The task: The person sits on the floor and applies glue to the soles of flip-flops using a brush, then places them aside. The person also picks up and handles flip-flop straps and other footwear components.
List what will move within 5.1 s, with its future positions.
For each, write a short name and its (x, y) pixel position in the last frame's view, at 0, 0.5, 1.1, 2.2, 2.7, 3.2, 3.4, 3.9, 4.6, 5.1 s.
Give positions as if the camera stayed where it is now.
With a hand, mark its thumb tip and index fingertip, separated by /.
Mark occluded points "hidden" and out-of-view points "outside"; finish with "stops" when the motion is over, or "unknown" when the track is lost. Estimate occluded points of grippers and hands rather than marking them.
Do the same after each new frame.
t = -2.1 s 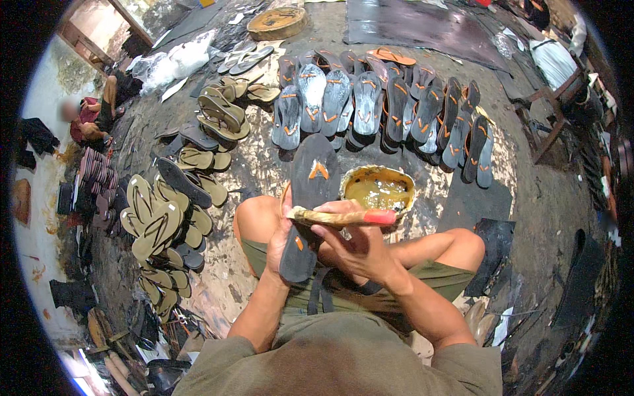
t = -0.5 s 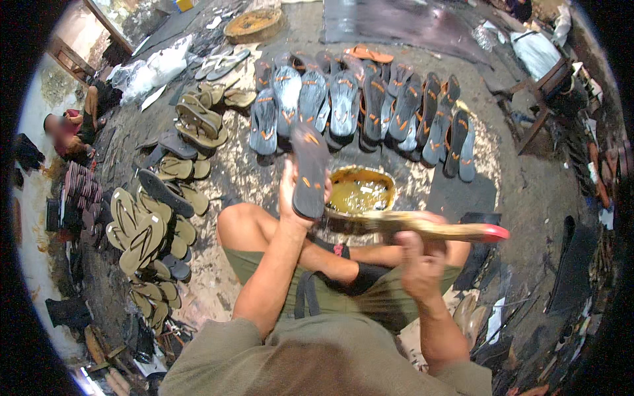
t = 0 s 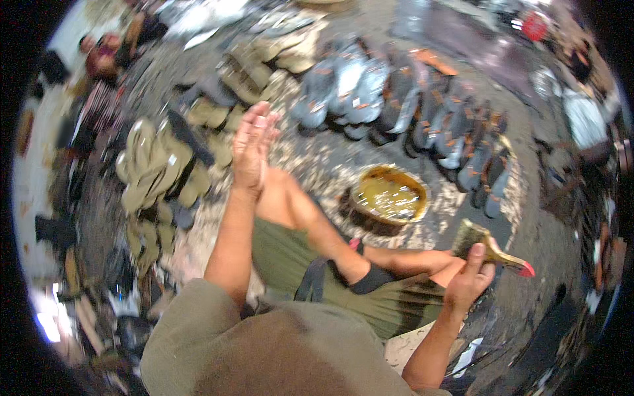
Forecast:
wooden brush with red tip: (492, 252) (413, 183) (486, 194) (401, 195) (401, 154) (411, 183) (429, 202) (376, 248) (374, 247) (501, 254)
dark flip-flop with orange straps: hidden hidden (309, 185) (337, 172) (360, 183) (355, 180) (353, 175) (353, 170) (353, 164) (433, 135)
left hand: (263, 122)/(265, 111) (233, 198)/(232, 188) (282, 187)/(304, 171) (306, 177)/(328, 155) (339, 173)/(370, 157) (338, 181)/(351, 156) (328, 176)/(354, 160) (334, 179)/(346, 153) (341, 180)/(350, 151) (423, 124)/(439, 131)
right hand: (481, 245)/(481, 238) (408, 191)/(414, 185) (460, 191)/(461, 185) (362, 211)/(371, 193) (372, 188)/(382, 167) (401, 184)/(406, 165) (396, 204)/(403, 186) (373, 229)/(382, 210) (376, 228)/(392, 206) (489, 245)/(497, 236)

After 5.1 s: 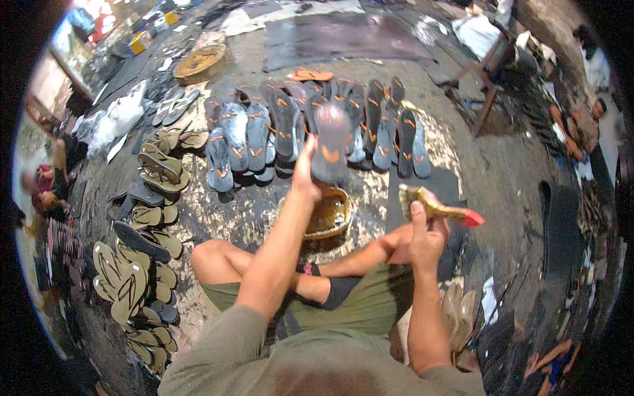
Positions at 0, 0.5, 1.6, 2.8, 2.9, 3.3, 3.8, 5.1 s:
wooden brush with red tip: (439, 207) (491, 264) (472, 115) (352, 226) (352, 223) (225, 292) (236, 371) (203, 386)
dark flip-flop with orange straps: (331, 144) (321, 125) (321, 125) hidden hidden hidden hidden hidden
black rubber sheet: (452, 243) (452, 243) (407, 178) (324, 189) (320, 186) (164, 214) (200, 362) (172, 369)
left hand: (312, 141)/(330, 138) (205, 187)/(213, 173) (251, 227)/(254, 218) (304, 204)/(296, 206) (295, 200)/(289, 199) (156, 267)/(158, 242) (205, 390)/(210, 385) (213, 302)/(198, 302)
right hand: (420, 207)/(426, 195) (490, 253)/(486, 256) (464, 126)/(451, 123) (380, 171)/(372, 177) (378, 160)/(368, 166) (280, 144)/(283, 99) (208, 124)/(205, 134) (180, 172)/(194, 157)

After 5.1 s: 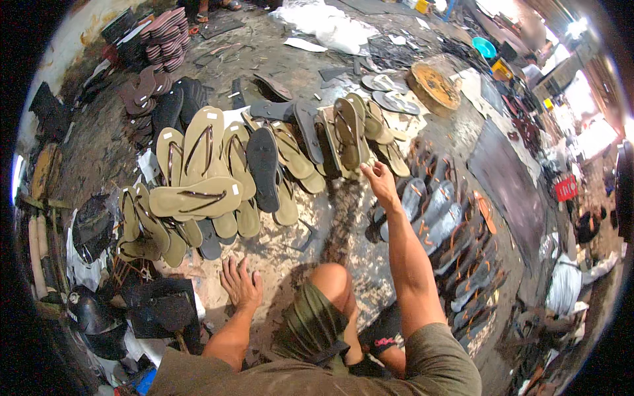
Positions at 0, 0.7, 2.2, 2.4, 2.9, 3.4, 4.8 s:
olive flip-flops with brown straps: (349, 129) (346, 99) (267, 141) stops
black flip-flop: hidden hidden (361, 83) (361, 83) (349, 99) (249, 81) (285, 81)
left hand: (253, 275)/(240, 261) (254, 282)/(241, 268) (253, 283)/(240, 270) (253, 285)/(239, 275) (254, 282)/(243, 273) (263, 282)/(253, 272) (259, 276)/(246, 265)
right hand: (357, 165)/(371, 161) (342, 118)/(355, 105) (341, 107)/(360, 92) (344, 115)/(340, 79) (353, 110)/(352, 91) (267, 91)/(272, 90) (298, 90)/(299, 88)

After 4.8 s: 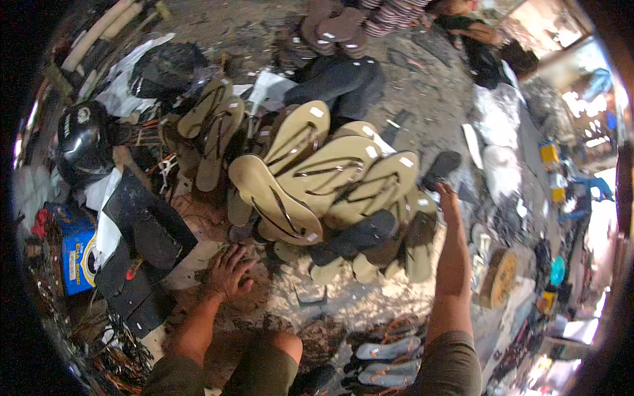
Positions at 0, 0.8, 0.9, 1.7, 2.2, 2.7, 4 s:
olive flip-flop with brown straps: (420, 246) (426, 213) (424, 208) hidden hidden hidden hidden
left hand: (252, 279)/(252, 259) (260, 285)/(262, 266) (262, 281)/(265, 261) outside outside outside outside
right hand: (438, 184)/(439, 182) (439, 251)/(445, 238) (432, 254)/(436, 243) outside outside (84, 151)/(99, 171) (247, 388)/(254, 372)

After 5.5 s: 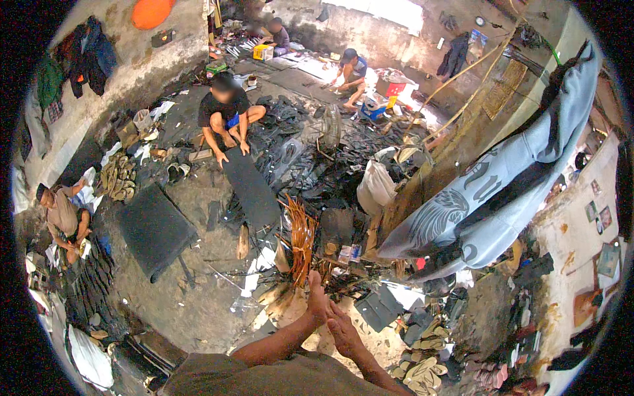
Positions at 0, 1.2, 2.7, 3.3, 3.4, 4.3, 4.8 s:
left hand: (315, 275)/(315, 271) (346, 306)/(351, 297) (316, 294)/(323, 289) (308, 309)/(313, 301) (313, 311)/(318, 301) (407, 379)/(407, 375) (451, 382)/(449, 380)
right hand: (327, 323)/(325, 305) (343, 318)/(344, 318) (355, 296)/(352, 301) (320, 307)/(312, 303) (321, 313)/(313, 311) (408, 381)/(405, 374) (453, 383)/(446, 380)

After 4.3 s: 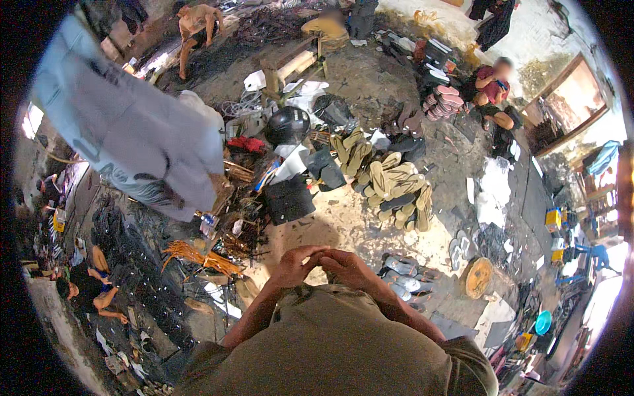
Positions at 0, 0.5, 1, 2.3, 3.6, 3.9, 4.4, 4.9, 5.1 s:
left hand: (324, 259)/(326, 249) (379, 191)/(379, 188) (373, 116)/(370, 118) (375, 20)/(372, 25) outside outside outside outside outside/(250, 0)
right hand: (325, 261)/(316, 258) (383, 188)/(376, 193) (379, 111)/(376, 116) (376, 16)/(376, 20) outside outside outside outside outside

